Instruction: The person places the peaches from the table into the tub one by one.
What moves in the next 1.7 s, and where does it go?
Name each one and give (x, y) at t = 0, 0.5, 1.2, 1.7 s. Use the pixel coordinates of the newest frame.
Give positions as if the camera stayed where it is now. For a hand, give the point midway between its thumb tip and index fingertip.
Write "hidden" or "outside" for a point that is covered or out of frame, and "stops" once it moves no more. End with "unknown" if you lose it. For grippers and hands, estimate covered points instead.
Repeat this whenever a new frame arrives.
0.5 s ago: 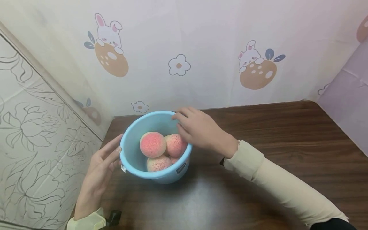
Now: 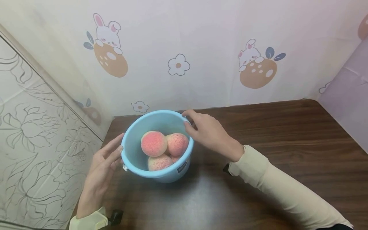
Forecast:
light blue plastic tub with peaches: (158, 146) (170, 140) (191, 127) (203, 117)
left hand: (129, 141) (141, 134) (165, 118) (177, 106)
right hand: (189, 121) (199, 115) (222, 102) (233, 92)

